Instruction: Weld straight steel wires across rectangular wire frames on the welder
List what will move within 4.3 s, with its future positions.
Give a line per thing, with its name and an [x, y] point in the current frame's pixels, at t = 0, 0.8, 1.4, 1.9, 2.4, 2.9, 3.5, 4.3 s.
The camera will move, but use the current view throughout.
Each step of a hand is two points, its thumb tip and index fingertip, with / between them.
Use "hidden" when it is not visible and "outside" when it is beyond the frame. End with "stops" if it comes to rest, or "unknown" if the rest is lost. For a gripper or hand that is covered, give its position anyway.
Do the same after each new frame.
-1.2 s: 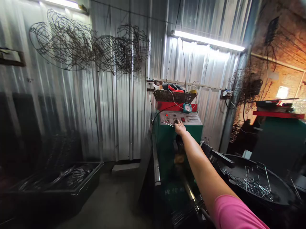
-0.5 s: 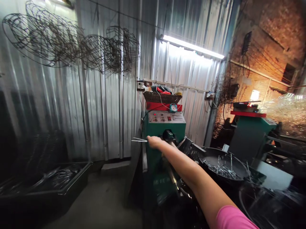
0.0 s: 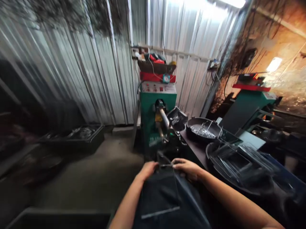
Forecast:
rectangular wire frame: [160, 191] [166, 199] [162, 196] [163, 196] [165, 198] [171, 166] [172, 161] [172, 157]
small bunch of straight steel wires: [168, 165] [193, 171] [182, 169] [174, 167] [173, 169] [164, 185] [164, 175] [165, 168]
left hand: [158, 169]/[161, 169] [162, 175]/[164, 175] [144, 178]/[144, 178] [146, 177]/[146, 175] [151, 170]/[151, 173] [156, 146]/[156, 149] [156, 142]/[158, 146] [157, 139]/[159, 143]
right hand: [174, 168]/[171, 166] [192, 168]/[191, 168] [183, 179]/[182, 177] [176, 180]/[173, 175] [177, 187]/[174, 176] [178, 190]/[169, 170] [174, 180]/[168, 166] [174, 175]/[168, 161]

